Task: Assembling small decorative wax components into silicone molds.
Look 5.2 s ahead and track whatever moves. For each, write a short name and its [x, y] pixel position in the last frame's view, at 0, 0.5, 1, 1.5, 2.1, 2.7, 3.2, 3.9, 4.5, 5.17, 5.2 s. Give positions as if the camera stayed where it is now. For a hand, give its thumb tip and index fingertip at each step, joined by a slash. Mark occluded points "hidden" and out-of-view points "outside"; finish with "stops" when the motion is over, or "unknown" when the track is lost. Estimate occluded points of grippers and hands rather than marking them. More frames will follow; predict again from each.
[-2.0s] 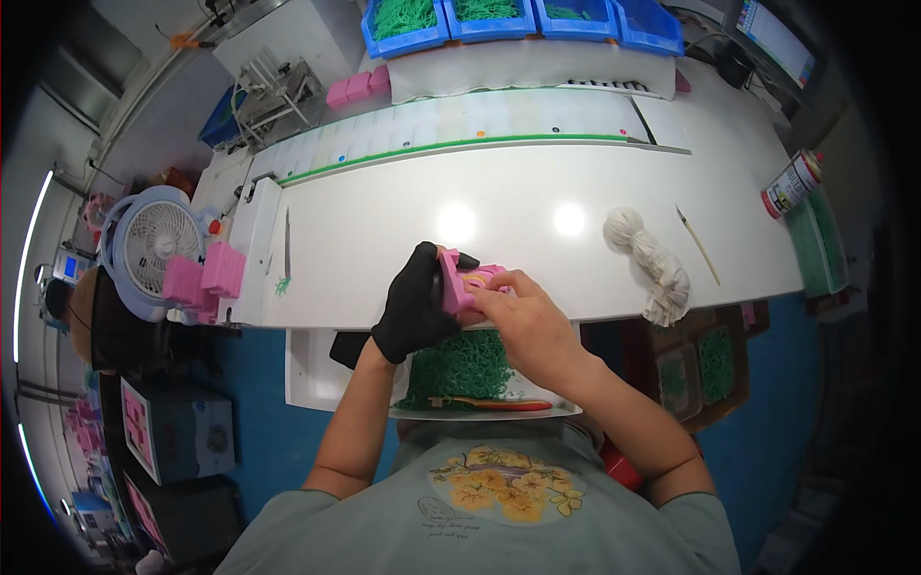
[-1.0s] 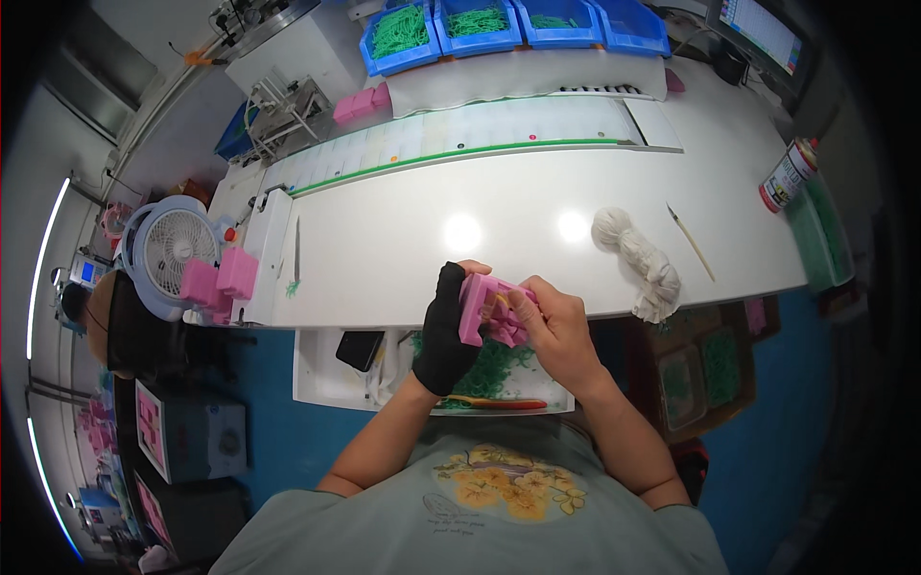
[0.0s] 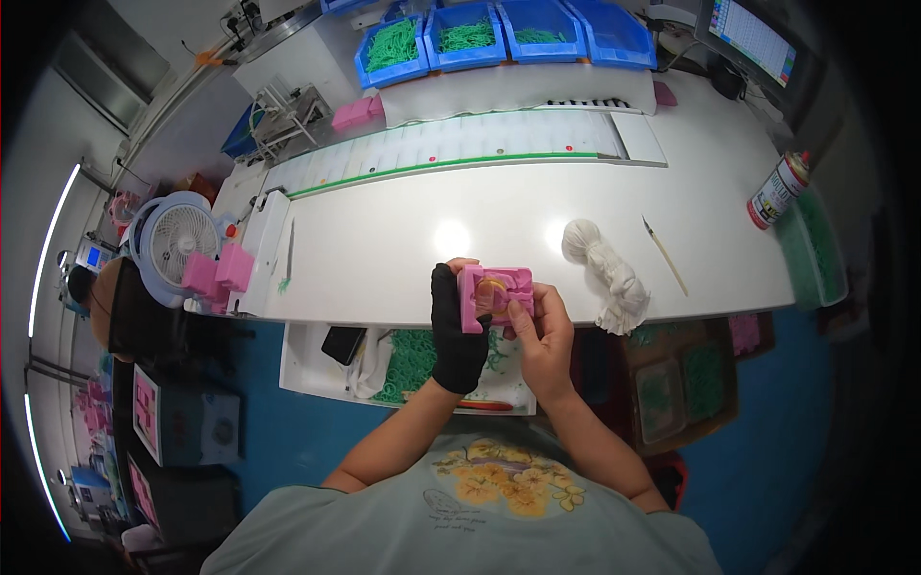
pink silicone mold: [494, 298] [468, 306] [447, 289] [448, 292] [454, 299] [458, 302] [455, 298] [457, 313] [463, 312] [481, 297] [482, 296]
left hand: [492, 285]/[473, 269] [466, 290]/[444, 274] [442, 280]/[412, 260] [444, 282]/[417, 265] [450, 297]/[425, 272] [448, 299]/[430, 273] [447, 298]/[426, 270] [433, 299]/[442, 292] [451, 306]/[450, 294] [469, 312]/[457, 290] [469, 311]/[456, 290]
right hand: [510, 304]/[509, 294] [477, 288]/[479, 304] [444, 293]/[446, 281] [449, 294]/[447, 286] [460, 284]/[455, 296] [459, 301]/[458, 289] [465, 291]/[458, 293] [449, 321]/[454, 295] [465, 316]/[473, 298] [473, 295]/[480, 283] [473, 295]/[481, 283]

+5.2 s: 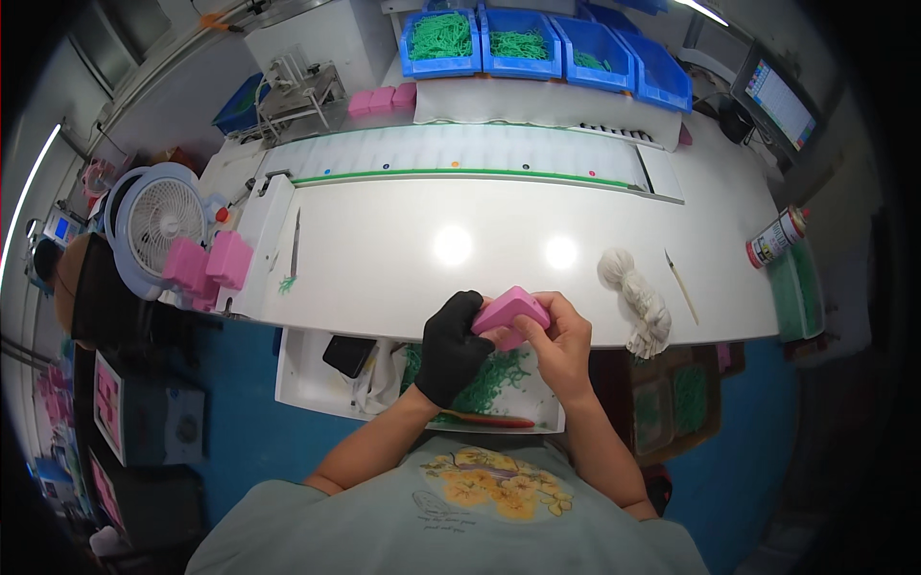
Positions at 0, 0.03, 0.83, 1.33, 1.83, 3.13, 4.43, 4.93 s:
pink silicone mold: [509, 316] [510, 314] [474, 296] [523, 200] [518, 162] [336, 151] stops
pink silicone mold: [685, 134] [685, 134] [685, 134] [685, 134] [685, 134] [677, 133] [693, 236] [537, 235]
pink silicone mold: hidden hidden hidden hidden hidden hidden [670, 228] [494, 233]
pink silicone mold: hidden hidden hidden hidden hidden hidden [648, 227] [458, 236]
left hand: [509, 334]/[496, 310] [508, 332]/[494, 309] [482, 329]/[478, 280] [528, 224]/[530, 175] [528, 174]/[525, 141] [621, 136]/[610, 120] [642, 255]/[640, 206] [482, 273]/[478, 205]
right hand: [515, 317]/[520, 304] [515, 316]/[521, 304] [564, 289]/[573, 265] [635, 334]/[658, 299] [652, 325]/[662, 294] [685, 149]/[685, 141] [704, 231]/[692, 215] [559, 219]/[543, 212]

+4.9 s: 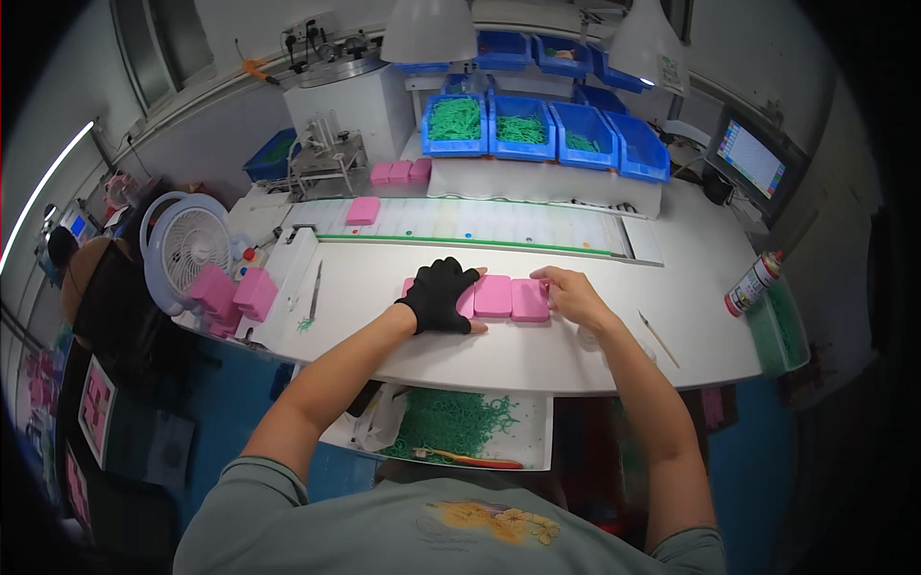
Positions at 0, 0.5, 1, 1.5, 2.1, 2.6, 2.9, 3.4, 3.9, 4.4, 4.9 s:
pink silicone mold: [531, 299] [495, 317] [486, 361] [480, 384] [500, 368] [508, 372] [491, 383] [477, 390] [473, 406] [466, 401] [456, 388]
pink silicone mold: [494, 296] [459, 313] stops
pink silicone mold: [462, 298] [425, 311] stops
pink silicone mold: [412, 290] [380, 307] [387, 311] stops
pink and yellow mold insert: hidden hidden hidden hidden hidden [506, 379] [495, 389] [483, 397] [478, 402] stops
green wax ring: hidden hidden hidden hidden hidden [505, 378] [496, 387] [482, 395] [475, 400] stops
left hand: [481, 330]/[481, 271] [456, 338]/[451, 284] [501, 393]/[483, 338] [485, 414]/[485, 358] [492, 383]/[490, 362] [485, 381]/[490, 347] [499, 422]/[483, 360] [482, 425]/[474, 369] [470, 433]/[469, 393] [471, 441]/[457, 385] [448, 379]/[470, 371]
right hand: [550, 285]/[537, 279] [512, 339]/[520, 291] [491, 405]/[511, 350] [493, 383]/[478, 372] [510, 377]/[498, 364] [521, 374]/[511, 366] [507, 381]/[486, 376] [501, 398]/[498, 405] [492, 409]/[485, 413] [497, 389]/[487, 404] [498, 399]/[492, 404]

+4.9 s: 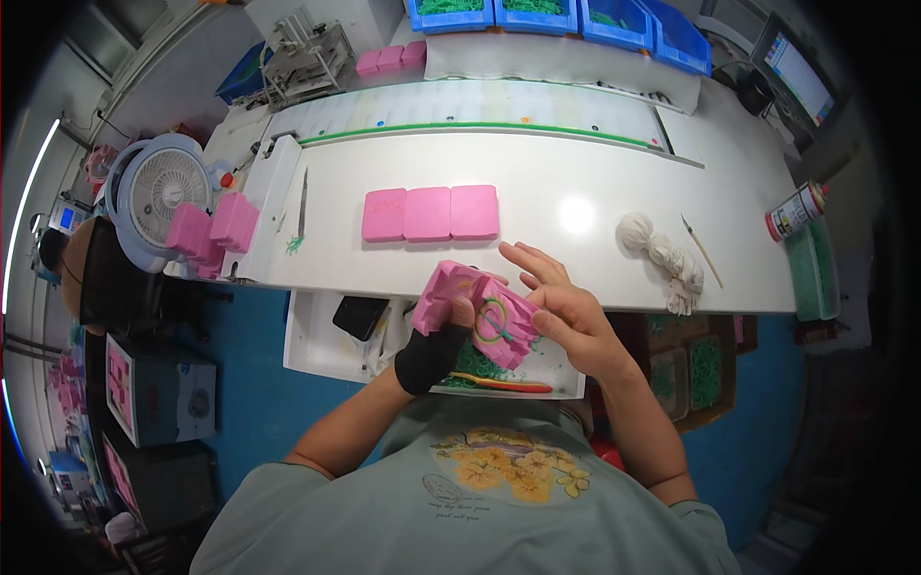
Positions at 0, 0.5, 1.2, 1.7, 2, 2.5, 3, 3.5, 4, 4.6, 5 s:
pink silicone mold: [475, 312] [465, 301] [474, 307] [479, 320] [457, 274] [454, 266] [469, 274] [466, 275] [462, 271] [471, 259] [472, 253]
white knotted cloth pouch: [663, 257] [663, 257] [663, 257] [663, 257] [663, 257] [663, 257] [663, 257] [663, 257] [663, 257] [656, 247] [543, 267]
pink and yellow mold insert: [495, 322] [506, 331] [510, 327] [519, 342] [499, 274] [491, 259] [506, 274] [505, 275] [555, 239] [596, 246] [596, 246]
green wax ring: [492, 321] [503, 331] [507, 325] [514, 342] [495, 273] [488, 257] [504, 272] [503, 274] [550, 235] [590, 241] [590, 241]
left hand: [464, 296]/[490, 280] [412, 269]/[510, 281] [455, 298]/[509, 282] [469, 315]/[523, 304] [428, 267]/[482, 238] [422, 259]/[467, 226] [447, 264]/[489, 237] [433, 268]/[486, 239] [424, 260]/[486, 237] [426, 241]/[501, 228] [450, 237]/[510, 231]
right hand: [528, 320]/[519, 325] [525, 322]/[517, 313] [528, 311]/[531, 321] [538, 304]/[544, 302] [537, 266]/[532, 262] [494, 304]/[507, 281] [516, 256]/[518, 278] [519, 262]/[519, 279] [568, 239]/[552, 259] [665, 271]/[674, 238] [566, 296]/[559, 256]

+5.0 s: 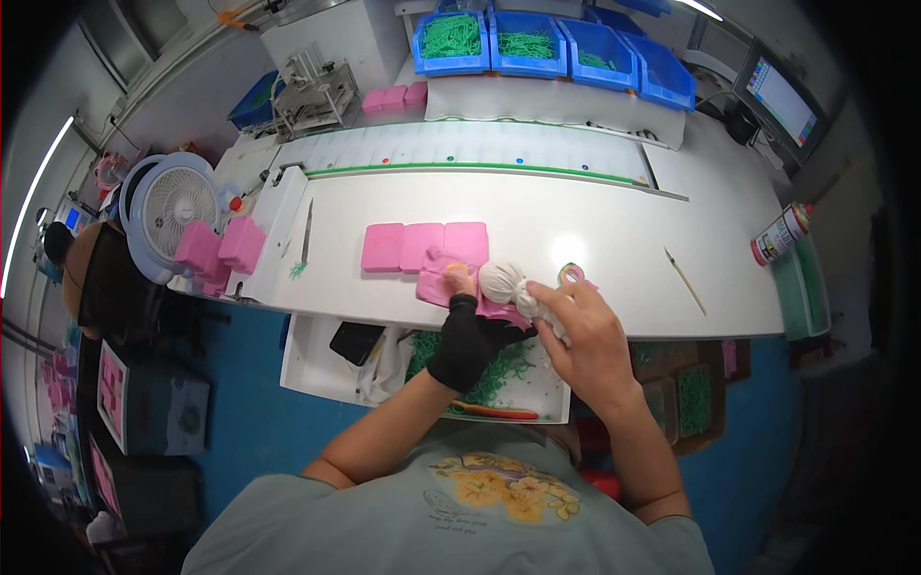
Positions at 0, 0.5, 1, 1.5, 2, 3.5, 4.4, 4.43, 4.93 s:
pink silicone mold: [463, 287] [470, 290] [485, 300] stops
white knotted cloth pouch: [527, 300] [638, 266] [651, 285] stops
pink and yellow mold insert: [573, 276] [573, 276] [579, 280] [531, 295] [519, 308] [528, 312] [576, 298] stops
green wax ring: [570, 273] [570, 273] [574, 278] [529, 294] [516, 306] [509, 306] [509, 309] [509, 309] [504, 317]
left hand: [444, 272]/[499, 268] [476, 308]/[460, 272] [501, 344]/[469, 273] [514, 306]/[509, 279] [511, 306]/[516, 297] [492, 294]/[491, 285] [509, 333]/[502, 311] [507, 337]/[504, 317] [503, 339]/[502, 333]
right hand: [549, 327]/[541, 290] [638, 284]/[645, 255] [583, 303]/[595, 282] [552, 310]/[559, 299] [537, 325]/[541, 313] [537, 325]/[531, 323] [529, 316]/[532, 322] [529, 316]/[532, 323] [521, 327]/[533, 330]

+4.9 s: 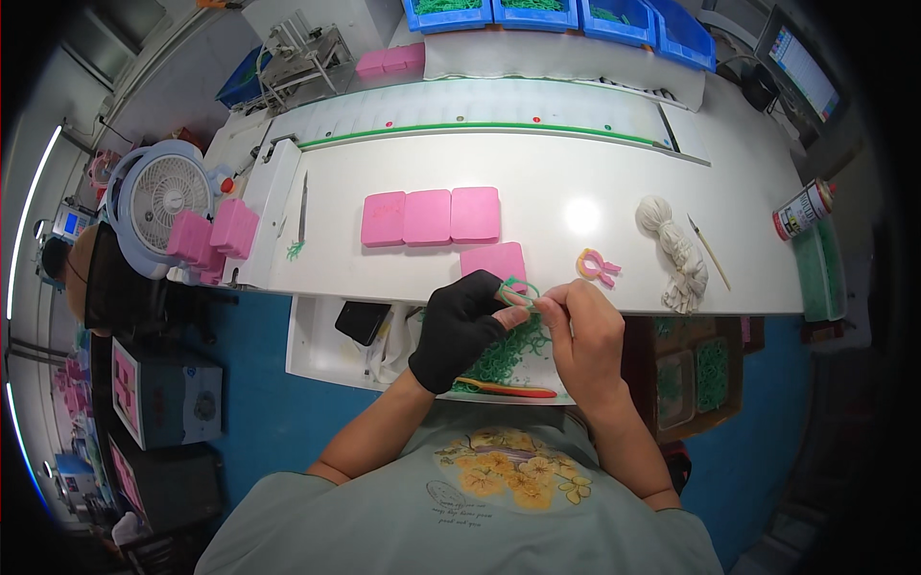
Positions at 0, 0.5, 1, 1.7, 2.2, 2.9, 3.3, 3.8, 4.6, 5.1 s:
green wax ring: [520, 293] [525, 296] [530, 292] [524, 297] [518, 301] [516, 300] [526, 304] [660, 365] hidden hidden
left hand: [519, 314]/[517, 307] [517, 315]/[511, 303] [514, 315]/[510, 299] [514, 314]/[508, 295] [515, 313]/[511, 294] [511, 313]/[510, 292] [505, 305]/[503, 291] [449, 280]/[445, 289] [479, 310]/[479, 247] [485, 304]/[491, 243]

